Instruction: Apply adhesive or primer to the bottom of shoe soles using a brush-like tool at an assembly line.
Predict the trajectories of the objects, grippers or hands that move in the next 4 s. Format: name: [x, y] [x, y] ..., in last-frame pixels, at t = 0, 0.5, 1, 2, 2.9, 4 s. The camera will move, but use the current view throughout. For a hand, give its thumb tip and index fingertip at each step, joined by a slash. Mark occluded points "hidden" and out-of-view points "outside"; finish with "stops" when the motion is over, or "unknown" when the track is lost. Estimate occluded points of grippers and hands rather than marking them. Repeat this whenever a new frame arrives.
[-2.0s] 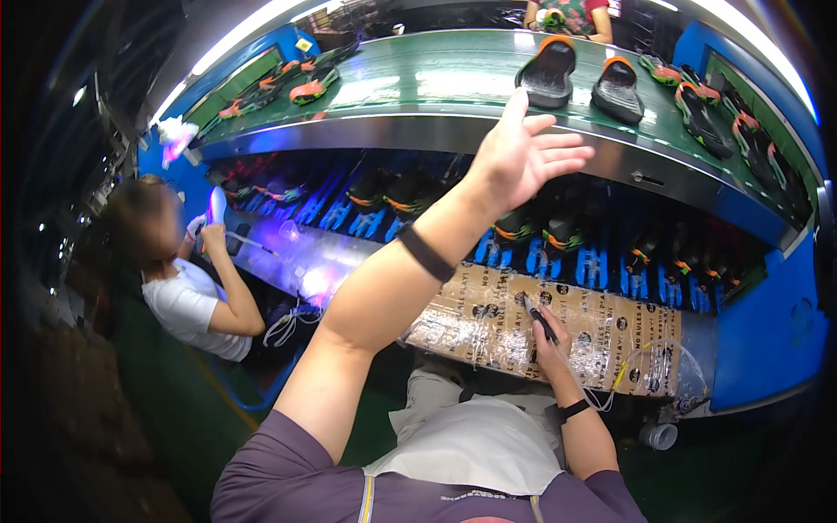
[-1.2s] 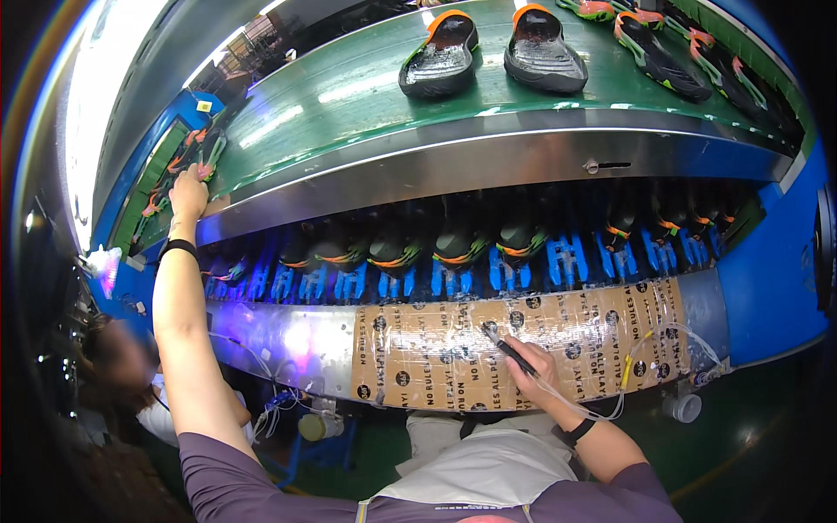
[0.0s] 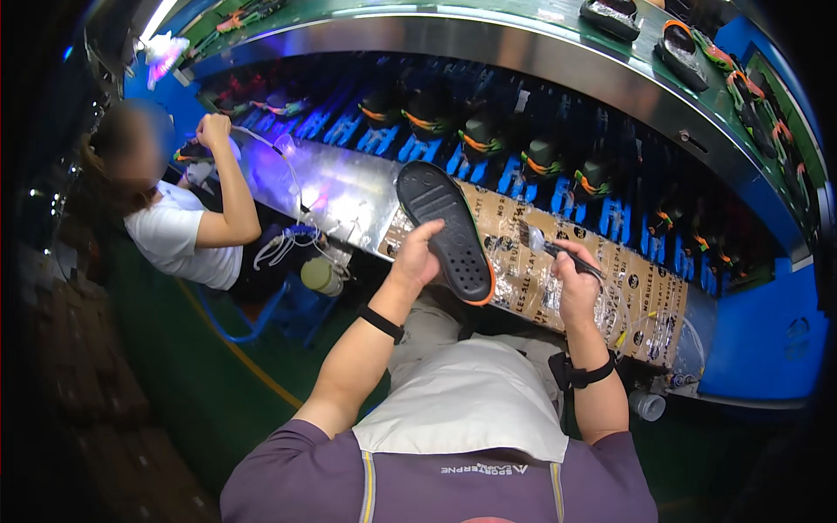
black glue brush with feed tube: [560, 252] [500, 232] [500, 230] [476, 247] [456, 316] [484, 293]
black sole with orange heel: [446, 233] [471, 271] [475, 274] [467, 269] [395, 203] [486, 205]
left hand: [439, 220]/[454, 211] [426, 236]/[478, 231] [434, 237]/[483, 232] [417, 230]/[469, 224] [341, 173]/[427, 163] [526, 144]/[525, 184]
right hand: [558, 255]/[555, 245] [489, 234]/[482, 226] [486, 230]/[484, 220] [476, 255]/[470, 234] [453, 328]/[429, 306] [474, 302]/[452, 282]

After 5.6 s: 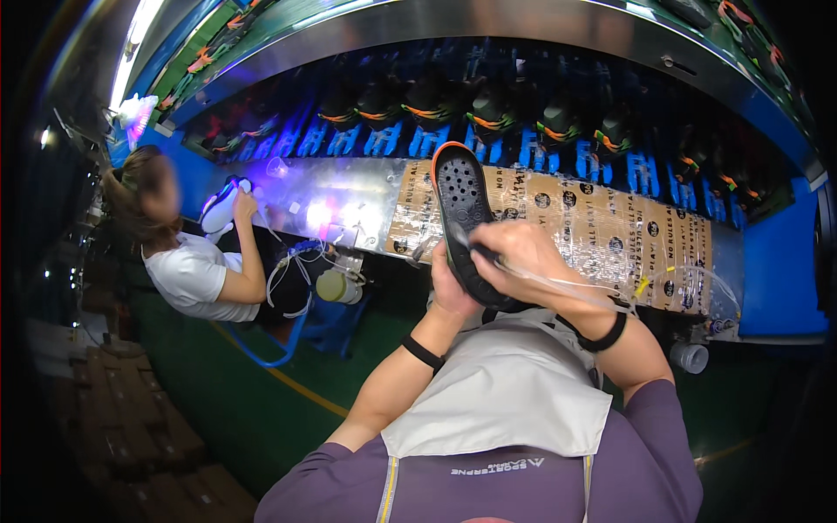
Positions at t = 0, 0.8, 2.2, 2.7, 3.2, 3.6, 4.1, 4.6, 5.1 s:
black glue brush with feed tube: [487, 251] [481, 230] [482, 298] [494, 278] [507, 271] [513, 282] [522, 203] [485, 272] [528, 209]
black sole with orange heel: [469, 222] [470, 227] [401, 181] [438, 154] [499, 175] [495, 189] [480, 214] [460, 206] [459, 203]
left hand: [439, 237]/[482, 220] [430, 236]/[481, 217] [365, 203]/[432, 171] [367, 169]/[460, 159] [446, 159]/[480, 168] [449, 167]/[477, 178] [437, 199]/[485, 203] [428, 208]/[473, 205] [439, 220]/[465, 203]
right hand: [479, 258]/[477, 242] [464, 232]/[453, 213] [478, 310]/[455, 297] [494, 297]/[472, 277] [505, 280]/[481, 261] [507, 298]/[482, 282] [519, 212]/[511, 198] [484, 277]/[473, 257] [517, 208]/[507, 201]

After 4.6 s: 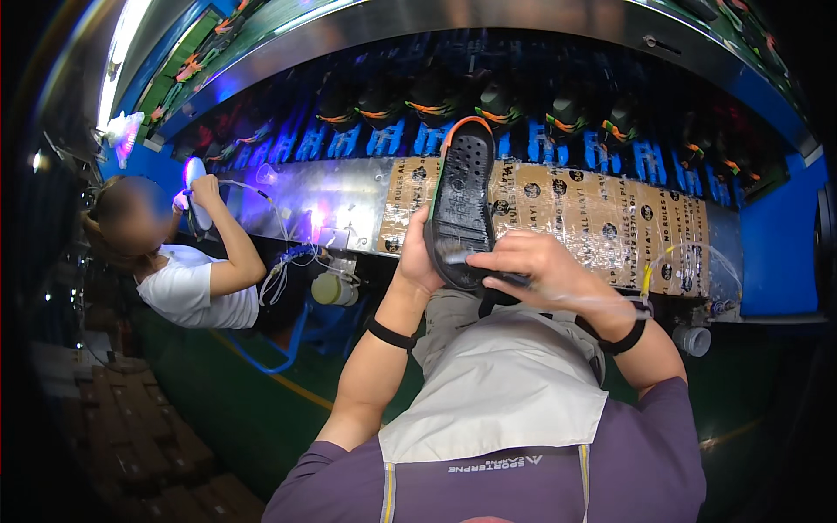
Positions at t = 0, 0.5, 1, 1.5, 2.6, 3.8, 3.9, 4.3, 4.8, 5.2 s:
black glue brush with feed tube: [494, 269] [532, 202] [566, 187] [567, 204] [564, 199] [566, 218] [565, 217] [564, 210] [568, 198] [566, 192]
black sole with orange heel: [462, 203] [462, 199] [436, 198] [518, 2] outside outside stops
black sole with orange heel: hidden hidden hidden outside outside [251, 6] [252, 5] outside outside [396, 241]
left hand: [429, 206]/[475, 201] [443, 218]/[467, 199] [394, 208]/[443, 189] outside outside [241, 32]/[229, 20] [240, 33]/[229, 22] [270, 19]/[266, 15] [252, 62]/[245, 62] [344, 174]/[363, 171]
right hand: [493, 274]/[481, 255] [521, 201]/[511, 195] [560, 188]/[557, 177] [562, 208]/[565, 190] [561, 206]/[565, 187] [566, 226]/[572, 206] [565, 225]/[571, 206] [563, 218]/[566, 197] [566, 203]/[568, 188] [561, 194]/[558, 184]

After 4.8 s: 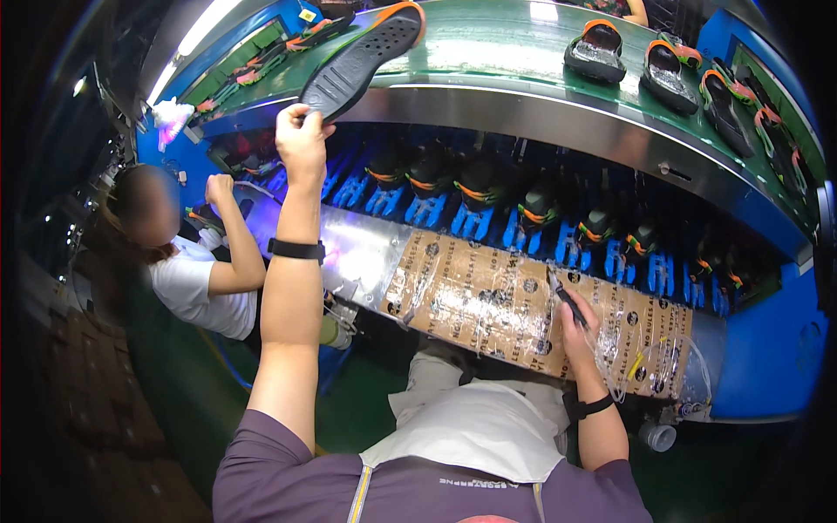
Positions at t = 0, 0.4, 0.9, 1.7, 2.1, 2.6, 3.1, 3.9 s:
black glue brush with feed tube: [568, 301] [567, 297] [494, 306] [479, 345] [450, 306] [451, 306] [440, 326] [451, 331]
black sole with orange heel: [362, 60] [412, 319] [430, 333] [421, 313] [443, 327] [428, 319] [380, 293] [364, 242]
left hand: [316, 109]/[309, 106] [376, 241]/[393, 242] [411, 306]/[460, 304] [402, 287]/[448, 282] [411, 295]/[461, 286] [396, 287]/[439, 276] [343, 268]/[412, 256] [311, 208]/[408, 193]
right hand: [565, 305]/[569, 291] [562, 299]/[561, 289] [484, 307]/[479, 299] [476, 356]/[470, 342] [443, 314]/[435, 292] [449, 316]/[440, 297] [434, 338]/[424, 316] [437, 349]/[418, 327]

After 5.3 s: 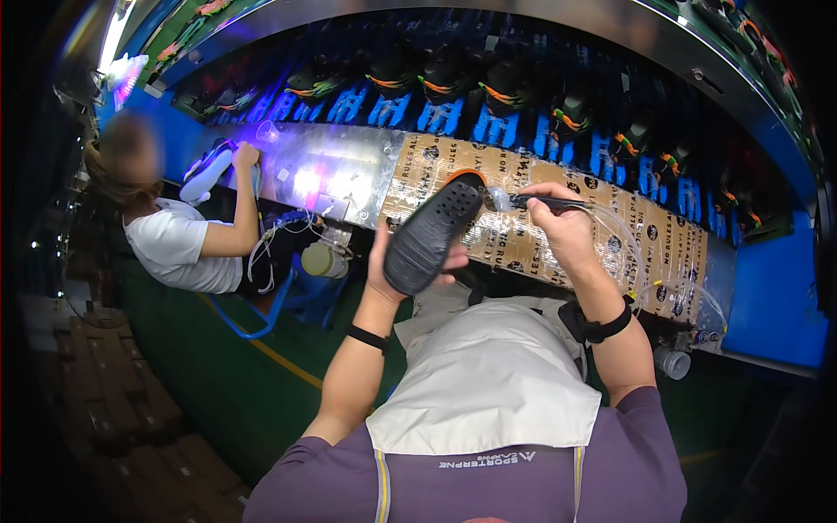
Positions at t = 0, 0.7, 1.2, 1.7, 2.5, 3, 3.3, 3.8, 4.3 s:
black glue brush with feed tube: [539, 203] [503, 170] [479, 240] [477, 172] [451, 242] [441, 277] [440, 289] [460, 283] [473, 261]
black sole with orange heel: [434, 233] [470, 222] [454, 206] [456, 220] [424, 193] [389, 172] [372, 159] [376, 123] [461, 139]
left hand: [379, 218]/[447, 223] [437, 219]/[484, 211] [420, 214]/[463, 200] [416, 216]/[471, 201] [388, 208]/[443, 187] [357, 189]/[424, 167] [336, 170]/[411, 147] [310, 140]/[418, 115] [397, 115]/[446, 121]
right hand: [529, 203]/[522, 197] [485, 168]/[484, 163] [469, 247]/[467, 232] [468, 180]/[468, 156] [433, 256]/[418, 232] [433, 288]/[406, 271] [437, 305]/[409, 288] [449, 306]/[423, 283] [468, 279]/[439, 259]

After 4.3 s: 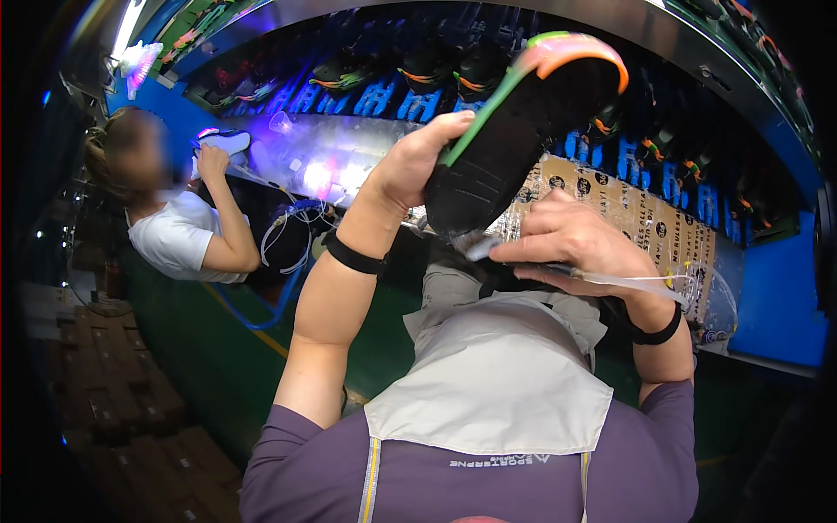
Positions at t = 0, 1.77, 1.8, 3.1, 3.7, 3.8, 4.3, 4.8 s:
black glue brush with feed tube: [530, 260] [517, 277] [517, 277] [536, 196] [539, 210] [548, 203] [577, 196] [565, 193]
black sole with orange heel: [517, 137] [516, 170] [514, 166] [472, 179] [461, 169] [460, 168] [433, 184] outside
left hand: [453, 108]/[501, 118] [478, 139]/[507, 150] [478, 141]/[507, 152] [437, 178]/[474, 173] [439, 177]/[462, 164] [444, 182]/[458, 160] [389, 194]/[442, 179] outside
right hand: [522, 278]/[497, 258] [512, 287]/[492, 265] [512, 290]/[491, 269] [525, 203]/[517, 192] [533, 210]/[525, 203] [542, 203]/[537, 194] [573, 195]/[577, 180] [563, 198]/[570, 182]

